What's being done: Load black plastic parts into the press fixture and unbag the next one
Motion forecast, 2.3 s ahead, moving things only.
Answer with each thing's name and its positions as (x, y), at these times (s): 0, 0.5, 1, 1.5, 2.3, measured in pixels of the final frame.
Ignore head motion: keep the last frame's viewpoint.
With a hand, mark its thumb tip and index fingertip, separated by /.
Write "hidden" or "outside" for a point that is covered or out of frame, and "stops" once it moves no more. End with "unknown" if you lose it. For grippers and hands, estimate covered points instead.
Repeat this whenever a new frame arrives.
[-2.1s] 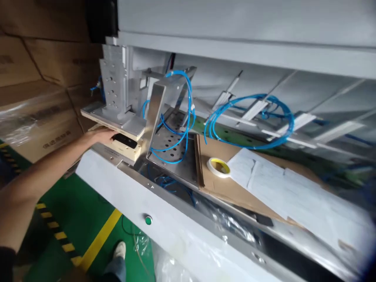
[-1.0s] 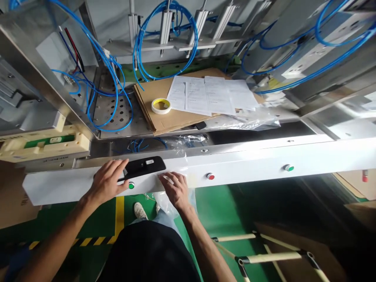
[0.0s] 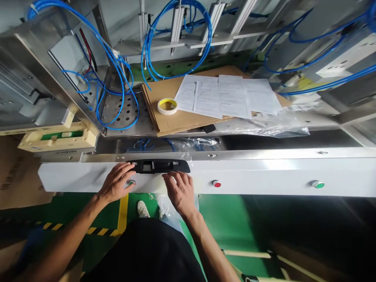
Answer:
black plastic part: (160, 166) (155, 166) (153, 166) (155, 167) (151, 164)
clear plastic wrap: (167, 167) (168, 164) (161, 165) (158, 166) (154, 161)
left hand: (134, 180)/(136, 171) (125, 175)/(129, 174) (123, 167)/(123, 165) (150, 173)/(152, 158) (149, 168)/(151, 156)
right hand: (167, 179)/(162, 174) (165, 173)/(162, 171) (162, 166)/(159, 164) (162, 167)/(158, 162) (154, 165)/(153, 160)

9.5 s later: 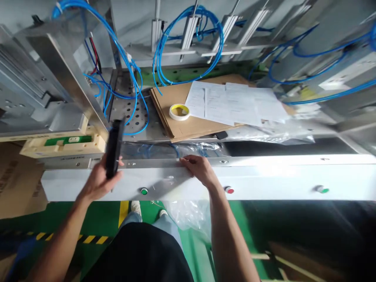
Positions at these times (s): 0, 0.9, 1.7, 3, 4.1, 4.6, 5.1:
black plastic part: (114, 149) (124, 182) (127, 243) (59, 135) (60, 142) stops
clear plastic wrap: (156, 166) (162, 178) (141, 176) (141, 176) (141, 176) (141, 176) hidden
left hand: (120, 169)/(118, 163) (125, 197)/(117, 185) (127, 245)/(139, 241) (54, 143)/(52, 134) (103, 201)/(107, 198) (147, 212)/(148, 205) (146, 212)/(137, 198)
right hand: (178, 156)/(180, 164) (164, 183)/(165, 161) (140, 227)/(127, 209) unknown

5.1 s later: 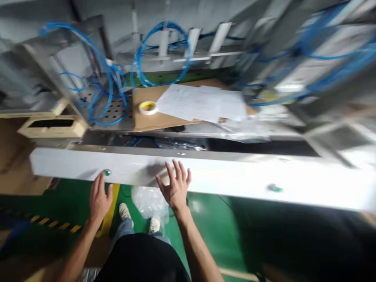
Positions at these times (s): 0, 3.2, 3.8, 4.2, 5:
left hand: (112, 186)/(107, 173) outside outside outside outside

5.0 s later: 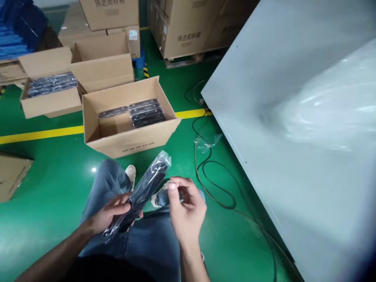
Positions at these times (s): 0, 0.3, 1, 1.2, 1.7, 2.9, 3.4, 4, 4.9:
black plastic part: (139, 197) (144, 212) (146, 209) (148, 197) (146, 210) (145, 195) (147, 193) (138, 186) (131, 193)
clear plastic wrap: (141, 194) (148, 208) (150, 204) (152, 191) (148, 206) (148, 189) (151, 188) (140, 183) (133, 197)
left hand: (131, 202)/(144, 204) (138, 227)/(142, 215) (142, 232)/(137, 210) (148, 229)/(134, 201) (133, 206)/(151, 211) (137, 212)/(141, 192) (137, 212)/(141, 193) (138, 202)/(137, 192) (131, 198)/(137, 192)
right hand: (168, 180)/(168, 179) (161, 197)/(161, 201) (169, 197)/(171, 190) (159, 203)/(164, 188) (145, 208)/(149, 192) (147, 209)/(146, 206) (146, 208)/(145, 208) (140, 208)/(143, 203) (153, 220)/(158, 201)

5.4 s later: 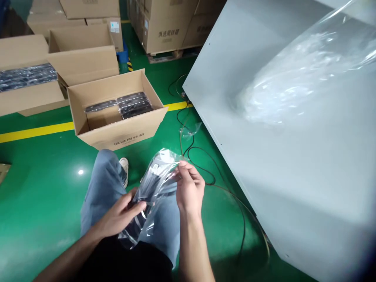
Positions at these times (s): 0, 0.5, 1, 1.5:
black plastic part: (147, 200) (153, 182) (142, 186) (139, 173)
clear plastic wrap: (154, 194) (169, 180) (167, 173) (167, 164)
left hand: (147, 200)/(146, 198) (156, 209)/(152, 187) (136, 203)/(153, 190) (144, 187)/(142, 177)
right hand: (179, 160)/(176, 165) (197, 167)/(197, 173) (199, 165)/(198, 171) (195, 152)/(196, 157)

